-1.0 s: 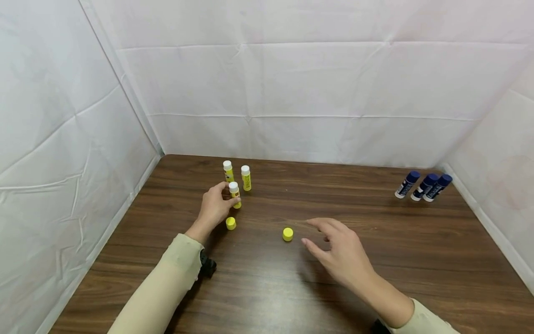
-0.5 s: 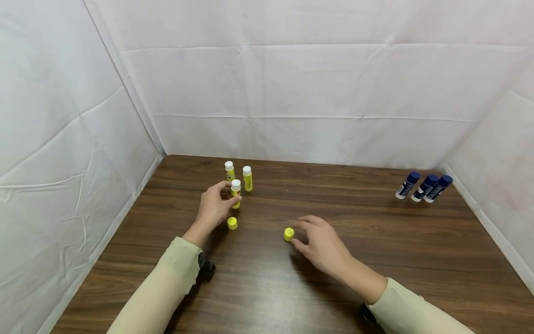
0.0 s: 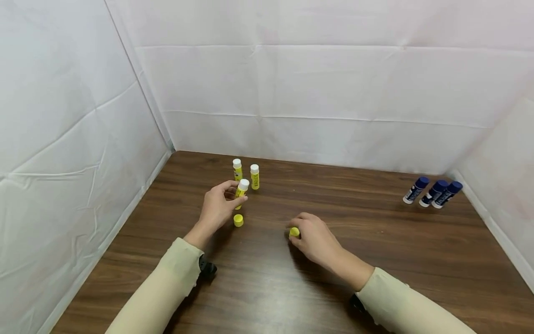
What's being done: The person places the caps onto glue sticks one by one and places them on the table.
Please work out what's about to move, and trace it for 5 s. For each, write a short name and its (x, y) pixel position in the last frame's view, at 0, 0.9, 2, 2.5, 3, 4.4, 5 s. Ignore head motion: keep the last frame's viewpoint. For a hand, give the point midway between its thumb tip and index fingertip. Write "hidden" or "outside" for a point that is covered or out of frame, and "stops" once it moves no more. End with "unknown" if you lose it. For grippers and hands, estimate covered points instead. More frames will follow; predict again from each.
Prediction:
yellow glue stick: (241, 194) (240, 195) (245, 203) (248, 205) (250, 208) (267, 216) (268, 219)
yellow glue stick cap: (295, 233) (294, 232) (294, 222) (293, 219) (294, 219) (289, 219) (286, 221)
left hand: (248, 190) (247, 194) (248, 203) (250, 203) (252, 205) (269, 213) (272, 216)
right hand: (289, 231) (290, 232) (295, 222) (295, 220) (295, 219) (290, 217) (288, 219)

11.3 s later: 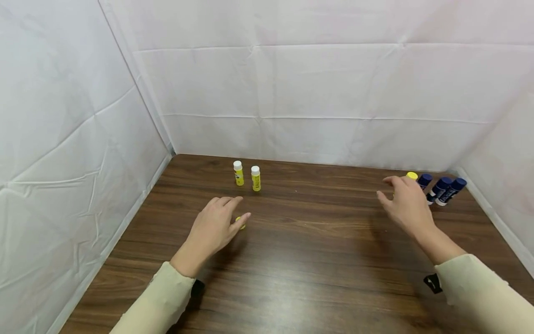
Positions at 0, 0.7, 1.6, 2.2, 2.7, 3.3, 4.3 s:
yellow glue stick: (239, 173) (239, 173) (239, 173) (240, 172) (239, 173) (239, 178) (240, 209)
left hand: (249, 206) (246, 190) (242, 173) (246, 169) (244, 169) (247, 174) (248, 203)
right hand: (380, 186) (348, 216) (323, 247) (309, 252) (304, 252) (293, 236) (249, 223)

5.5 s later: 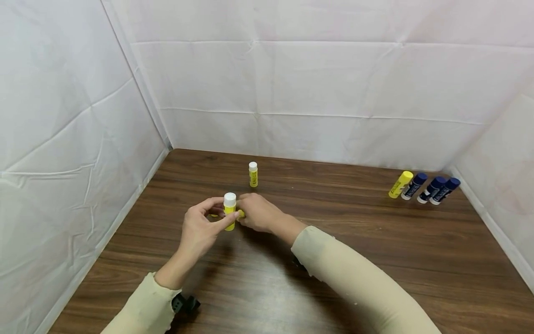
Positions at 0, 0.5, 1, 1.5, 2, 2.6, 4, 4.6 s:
yellow glue stick: (229, 212) (231, 211) (230, 207) (233, 209) (239, 210) (243, 211) (259, 218) (262, 218)
yellow glue stick cap: (240, 214) (248, 211) (272, 212) (287, 211) (297, 212) (297, 214) (284, 219) (286, 217)
left hand: (238, 207) (237, 206) (238, 206) (243, 207) (249, 209) (251, 208) (266, 217) (270, 217)
right hand: (240, 214) (249, 212) (274, 210) (289, 209) (299, 212) (298, 213) (287, 218) (288, 216)

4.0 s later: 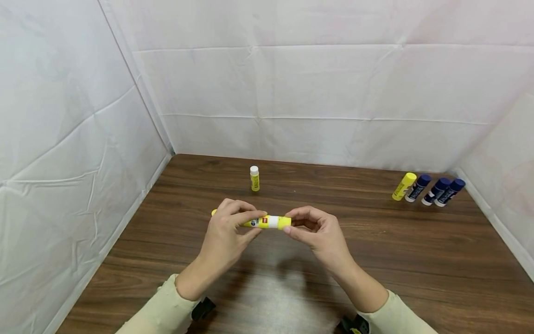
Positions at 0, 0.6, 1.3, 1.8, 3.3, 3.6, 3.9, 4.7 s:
yellow glue stick: (260, 222) (263, 222) (270, 224) (273, 224) (271, 227) (274, 224) (282, 220) (332, 206)
yellow glue stick cap: (285, 223) (286, 221) (287, 222) (288, 224) (289, 224) (294, 221) (303, 215) (346, 198)
left hand: (267, 221) (271, 221) (278, 223) (279, 224) (281, 227) (279, 226) (272, 223) (260, 214)
right hand: (288, 221) (289, 219) (289, 221) (290, 223) (290, 223) (294, 218) (303, 213) (343, 195)

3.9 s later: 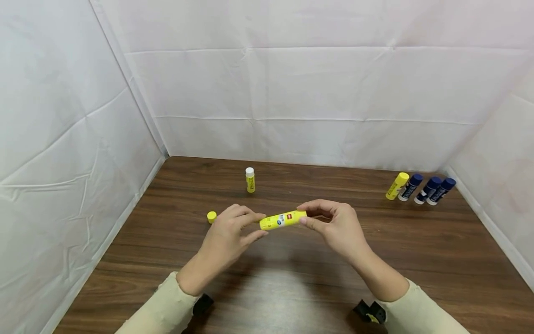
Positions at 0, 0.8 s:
yellow glue stick: (279, 221) (328, 206)
yellow glue stick cap: (300, 216) (341, 198)
left hand: (269, 225) (256, 215)
right hand: (299, 213) (338, 195)

